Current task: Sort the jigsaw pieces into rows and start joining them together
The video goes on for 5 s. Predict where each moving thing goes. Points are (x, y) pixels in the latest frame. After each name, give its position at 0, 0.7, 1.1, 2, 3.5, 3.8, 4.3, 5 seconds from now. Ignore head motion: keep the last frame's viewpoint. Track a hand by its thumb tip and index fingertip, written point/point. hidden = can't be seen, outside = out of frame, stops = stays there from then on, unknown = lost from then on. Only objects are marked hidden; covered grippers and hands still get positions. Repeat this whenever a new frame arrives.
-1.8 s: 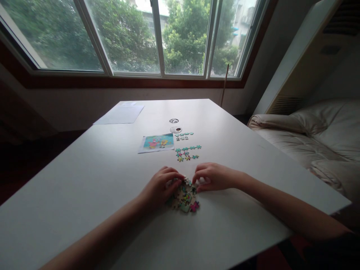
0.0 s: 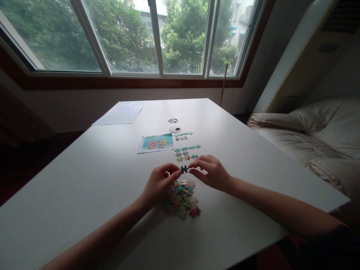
teal jigsaw piece: (184, 170) (197, 155) (205, 156) (200, 159) (193, 159) (197, 154) (202, 155) (201, 155)
left hand: (182, 172)/(181, 175) (171, 171)/(173, 173) (171, 172)/(173, 174) (174, 171)/(175, 174) (173, 169)/(174, 172) (172, 171)/(173, 175) stops
right hand: (191, 172)/(190, 168) (204, 156)/(202, 156) (206, 154)/(205, 155) (202, 158)/(203, 160) (200, 161)/(197, 160) (204, 156)/(201, 154) (206, 155)/(205, 154) (203, 155)/(202, 155)

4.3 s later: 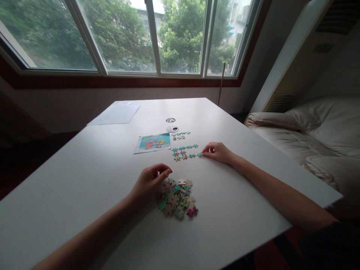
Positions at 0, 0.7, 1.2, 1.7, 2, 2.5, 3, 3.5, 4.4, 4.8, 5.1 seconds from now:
pink jigsaw piece: (192, 212) (192, 212) (192, 213) (195, 211) (189, 186) (182, 176) (181, 171) (186, 166) (192, 151) (189, 151) (189, 151)
left hand: (170, 171)/(171, 174) (171, 171)/(172, 175) (171, 172)/(172, 175) (171, 172)/(172, 175) (173, 173)/(174, 177) (180, 177)/(180, 182) (178, 172)/(178, 176) (175, 171)/(175, 175) (171, 167)/(171, 172) stops
right hand: (204, 155)/(203, 154) (201, 154)/(200, 154) (198, 216)/(196, 206) (202, 215)/(199, 209) (192, 191)/(192, 186) (186, 177)/(185, 176) (188, 173)/(187, 169) (194, 167)/(191, 166) (196, 151)/(196, 151) (192, 151)/(193, 151) (190, 151)/(191, 151)

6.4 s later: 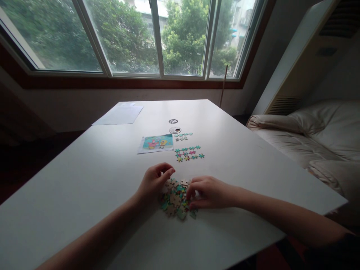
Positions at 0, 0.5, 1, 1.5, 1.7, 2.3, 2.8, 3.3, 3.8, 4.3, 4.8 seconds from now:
olive-green jigsaw piece: hidden (189, 204) (188, 184) (187, 179) (188, 180) (200, 157) (199, 154) (193, 136) stops
left hand: (174, 170)/(174, 174) (175, 171)/(174, 176) (186, 187)/(186, 190) (184, 178)/(184, 182) (184, 180)/(185, 184) (174, 173)/(174, 175) stops
right hand: (193, 209)/(189, 201) (193, 209)/(190, 201) (191, 187)/(190, 185) (193, 180)/(191, 178) (193, 181)/(191, 180) (205, 158)/(203, 157) (205, 155)/(203, 154) (197, 138)/(197, 138) (193, 138)/(193, 137) (194, 137)/(194, 135) (193, 191)/(188, 181)

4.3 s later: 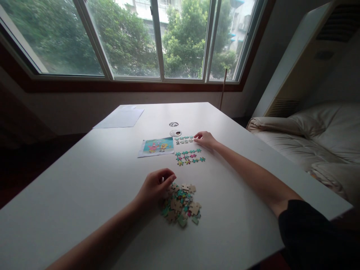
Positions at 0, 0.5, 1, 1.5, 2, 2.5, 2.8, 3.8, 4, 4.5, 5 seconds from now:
dark green patterned jigsaw piece: (192, 188) (192, 189) (190, 183) (187, 182) (187, 183) (185, 173) (183, 174) (203, 151) (203, 151) (200, 152) (197, 140)
left hand: (175, 177)/(175, 181) (176, 176)/(175, 181) (181, 182)/(181, 185) (185, 181)/(186, 184) (186, 180)/(184, 185) (185, 176)/(182, 180) (185, 178)/(183, 181) (173, 177)/(172, 182) stops
right hand: (195, 140)/(195, 139) (195, 196)/(190, 186) (194, 183)/(193, 183) (193, 185)/(190, 185) (190, 187)/(188, 180) (187, 180)/(188, 179) (190, 179)/(190, 175) (209, 154)/(207, 153) (209, 154)/(207, 153) (205, 153)/(204, 153) (200, 140)/(200, 140)

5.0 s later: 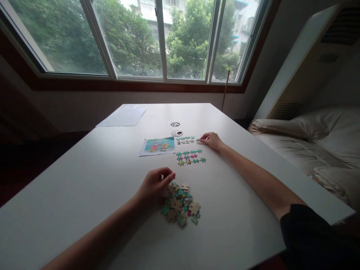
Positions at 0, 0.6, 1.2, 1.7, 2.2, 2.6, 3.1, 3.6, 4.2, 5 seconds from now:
turquoise jigsaw piece: (185, 187) (185, 187) (185, 187) (186, 187) (186, 182) (186, 176) (186, 175) (199, 159) (195, 160) (196, 137)
left hand: (175, 175)/(173, 181) (175, 175)/(173, 181) (175, 176)/(173, 182) (177, 175)/(175, 181) (184, 180)/(186, 183) (186, 178)/(183, 181) (186, 177)/(183, 182) (177, 177)/(176, 181) stops
right hand: (201, 141)/(201, 141) (198, 141)/(198, 140) (194, 157)/(193, 157) (188, 193)/(186, 186) (191, 183)/(189, 183) (191, 178)/(189, 171) (190, 180)/(189, 172) (202, 164)/(201, 157) (198, 164)/(198, 158) (197, 138)/(198, 136)

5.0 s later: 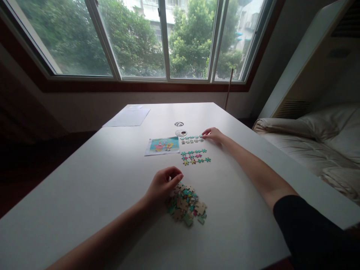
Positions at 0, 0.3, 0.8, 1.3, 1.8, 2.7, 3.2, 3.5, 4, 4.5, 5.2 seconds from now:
green jigsaw piece: hidden hidden hidden (174, 189) (176, 184) (190, 176) (188, 174) (189, 178) (201, 159) (199, 160) (208, 134)
left hand: (182, 176)/(182, 179) (182, 176)/(182, 179) (181, 176)/(181, 179) (172, 193)/(178, 187) (176, 186)/(176, 186) (188, 181)/(186, 182) (189, 175)/(186, 179) (190, 179)/(186, 182) (183, 180)/(183, 181) (183, 188)/(186, 182) (182, 187)/(185, 183)
right hand: (202, 137)/(203, 135) (202, 138)/(202, 136) (206, 135)/(205, 135) (198, 172)/(195, 173) (197, 178)/(194, 179) (194, 176)/(194, 177) (194, 182)/(191, 170) (193, 185)/(191, 175) (205, 164)/(204, 156) (204, 165)/(202, 158) (209, 136)/(209, 134)

